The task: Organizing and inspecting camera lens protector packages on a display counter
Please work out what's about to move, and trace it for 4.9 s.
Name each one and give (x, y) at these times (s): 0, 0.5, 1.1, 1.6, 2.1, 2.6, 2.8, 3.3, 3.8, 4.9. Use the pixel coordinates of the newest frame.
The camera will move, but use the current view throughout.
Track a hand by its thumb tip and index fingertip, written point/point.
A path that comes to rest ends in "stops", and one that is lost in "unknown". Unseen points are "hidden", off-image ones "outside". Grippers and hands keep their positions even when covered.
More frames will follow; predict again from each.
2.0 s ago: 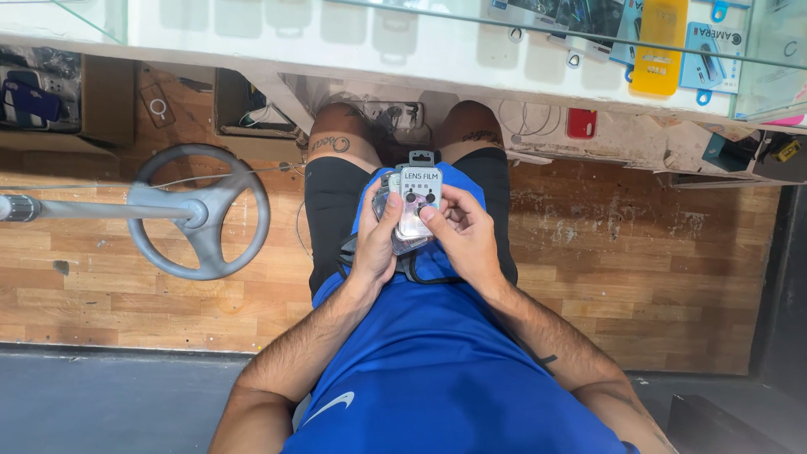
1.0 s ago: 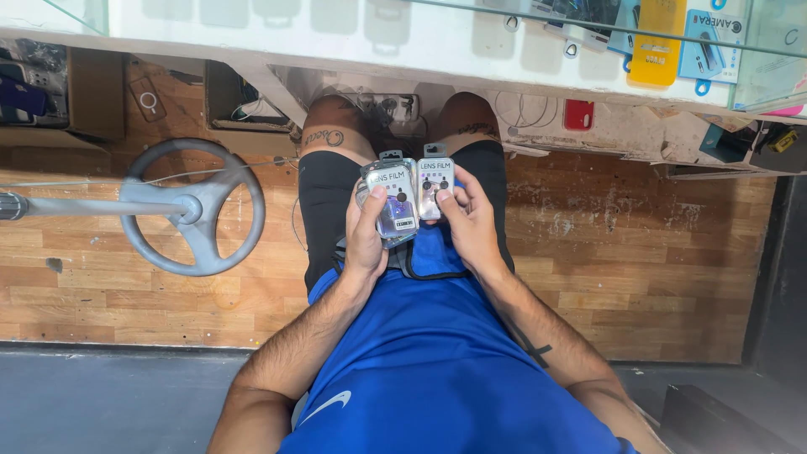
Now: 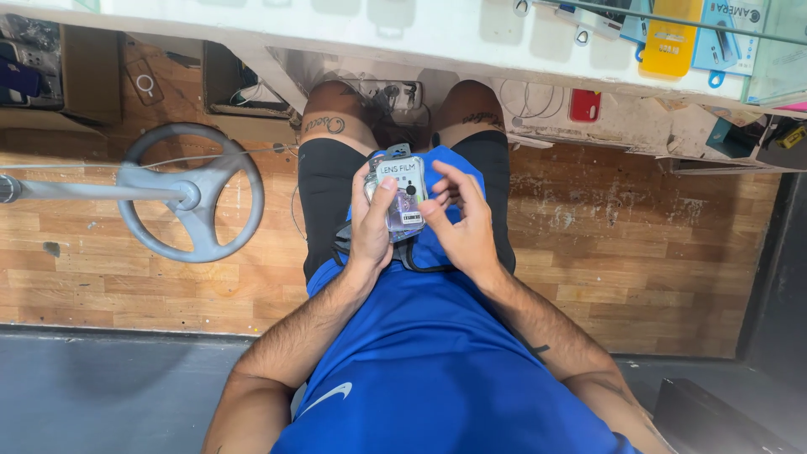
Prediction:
stack of lens protector packages: (398, 193) (390, 191) (396, 195) (398, 195) (393, 193) (402, 196) (405, 196) (404, 191) (417, 185) (408, 191)
white lens film package: (401, 193) (459, 160) (423, 183) hidden hidden hidden hidden hidden hidden hidden
green-ring lens protector package: hidden (389, 199) (396, 203) (402, 203) (448, 170) hidden hidden hidden hidden hidden
yellow-ring lens protector package: hidden hidden hidden hidden (388, 200) (397, 204) (402, 204) (404, 199) (418, 188) (409, 194)
left hand: (391, 176)/(380, 158) (384, 173)/(373, 153) (391, 176)/(377, 157) (384, 176)/(378, 158) (383, 173)/(375, 155) (394, 175)/(380, 156) (402, 174)/(388, 155) (401, 171)/(380, 150) (411, 178)/(390, 151) (403, 177)/(400, 158)
right hand: (420, 201)/(438, 161) (467, 169)/(472, 153) (433, 188)/(428, 163) (410, 210)/(420, 184) (457, 177)/(464, 158) (433, 190)/(433, 158) (429, 187)/(435, 149) (433, 192)/(430, 147) (419, 181)/(434, 142) (418, 197)/(436, 160)

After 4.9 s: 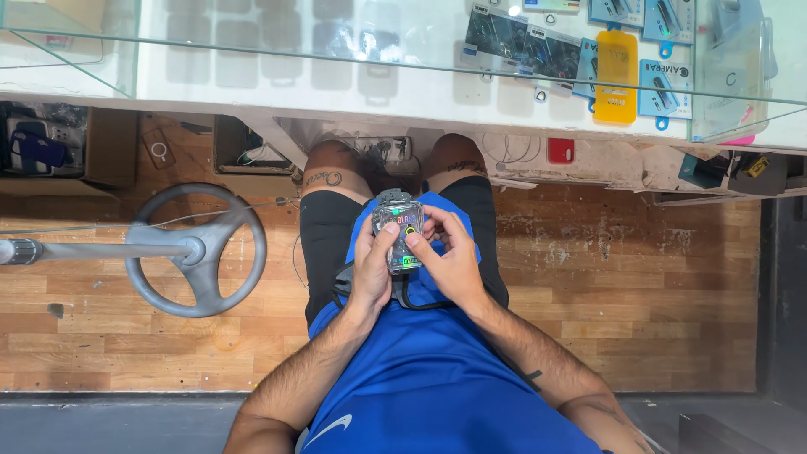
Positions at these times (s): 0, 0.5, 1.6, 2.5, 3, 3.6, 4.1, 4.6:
yellow-ring lens protector package: (400, 236) (406, 234) (431, 216) hidden hidden hidden hidden hidden
red-ring lens protector package: hidden hidden (392, 235) (394, 233) (441, 203) (420, 216) hidden hidden
left hand: (394, 221)/(391, 204) (390, 219)/(394, 207) (380, 211)/(392, 206) (384, 218)/(384, 207) (377, 215)/(379, 204) (379, 213)/(387, 204) (388, 218)/(381, 204) (402, 222)/(398, 203)
right hand: (408, 238)/(422, 205) (415, 230)/(419, 218) (439, 214)/(444, 192) (399, 247)/(416, 219) (446, 209)/(450, 191) (427, 219)/(426, 195) (395, 250)/(424, 192) (396, 246)/(418, 189)

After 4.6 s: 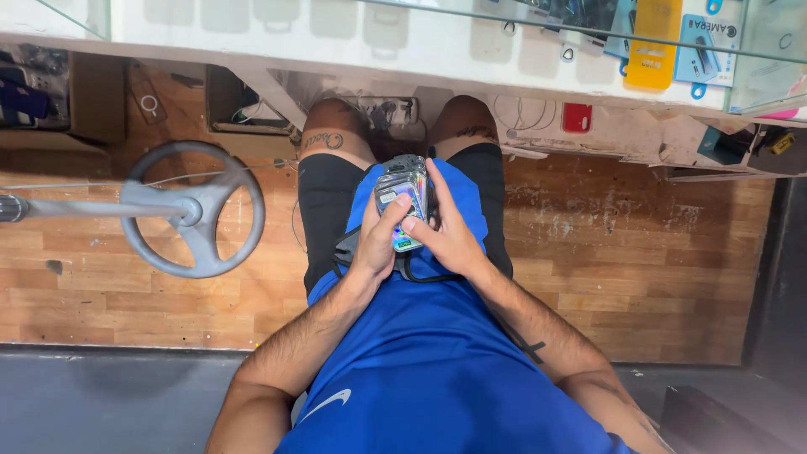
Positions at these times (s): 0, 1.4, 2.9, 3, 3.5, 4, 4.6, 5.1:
holographic lens protector package: (401, 212) (425, 204) hidden hidden hidden hidden hidden hidden
dark lens protector package: hidden (392, 211) (452, 179) (457, 172) hidden hidden hidden hidden
yellow-ring lens protector package: hidden hidden (393, 206) (393, 203) (396, 207) (400, 208) (464, 175) (431, 194)
left hand: (409, 193)/(404, 172) (391, 189)/(387, 175) (386, 189)/(388, 175) (385, 188)/(389, 176) (390, 189)/(394, 176) (395, 195)/(382, 176) (382, 191)/(377, 173) (389, 191)/(383, 173)
right hand: (401, 219)/(426, 157) (439, 197)/(440, 181) (453, 186)/(458, 162) (459, 181)/(464, 155) (436, 198)/(437, 169) (403, 228)/(428, 180) (470, 182)/(478, 166) (447, 197)/(446, 172)

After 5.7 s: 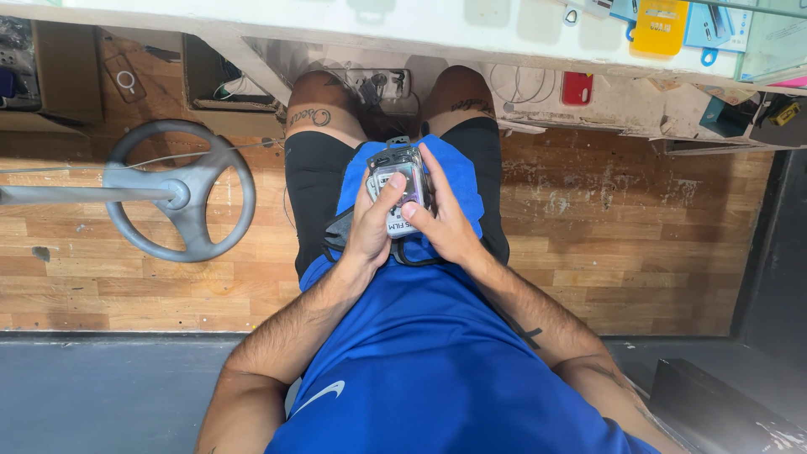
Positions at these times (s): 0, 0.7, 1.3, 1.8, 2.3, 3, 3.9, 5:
white lens film package: hidden hidden hidden (398, 195) (402, 197) (395, 193) (436, 165) hidden
white lens film package: (398, 199) (408, 211) (409, 195) (429, 173) hidden hidden hidden hidden
left hand: (398, 174)/(391, 153) (413, 181)/(395, 155) (390, 174)/(378, 150) (385, 170)/(384, 151) (395, 170)/(381, 150) (390, 167)/(371, 147) stops
right hand: (404, 203)/(424, 143) (447, 198)/(411, 130) (418, 184)/(425, 168) (437, 165)/(440, 147) (428, 176)/(417, 143) (403, 203)/(418, 166) (445, 165)/(449, 144) (401, 201)/(417, 169)

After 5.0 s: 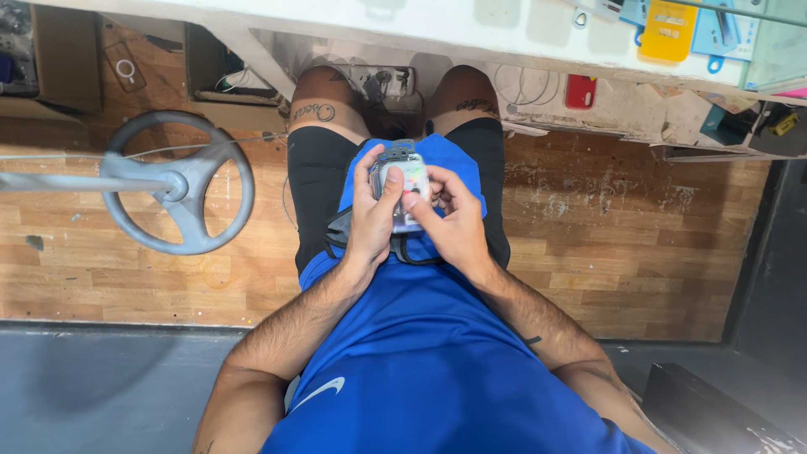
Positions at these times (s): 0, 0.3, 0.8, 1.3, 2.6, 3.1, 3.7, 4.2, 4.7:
white lens film package: (405, 193) (441, 173) (430, 174) hidden hidden hidden hidden hidden hidden
green-ring lens protector package: hidden (396, 194) (399, 195) (400, 194) (407, 192) (413, 195) (407, 190) (435, 173) (433, 175)
right hand: (405, 198)/(421, 166) (445, 169)/(450, 147) (438, 174)/(443, 144) (425, 180)/(431, 145) (409, 203)/(421, 146) (418, 204)/(436, 140) (417, 198)/(430, 169) (446, 177)/(446, 163) (438, 181)/(444, 153)

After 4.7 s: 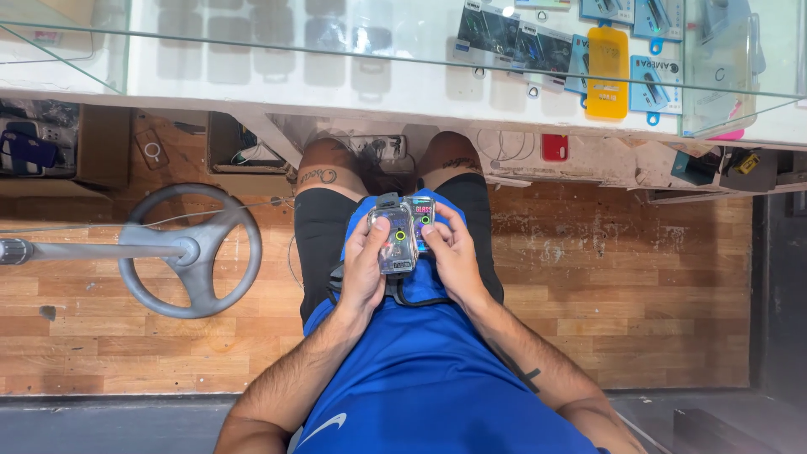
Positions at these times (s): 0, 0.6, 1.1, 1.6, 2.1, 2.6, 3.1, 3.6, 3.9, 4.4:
yellow-ring lens protector package: (393, 238) (396, 241) (395, 239) (401, 238) (428, 217) hidden hidden hidden hidden hidden
red-ring lens protector package: hidden hidden hidden hidden (384, 240) (391, 237) (385, 241) (398, 244) stops
right hand: (427, 228)/(431, 204) (420, 227)/(416, 204) (438, 234)/(424, 219) (405, 245)/(414, 220) (431, 220)/(438, 195) (429, 228)/(428, 198) (415, 229)/(415, 199) (413, 256)/(411, 200) (409, 251)/(422, 197) (387, 271)/(417, 200)

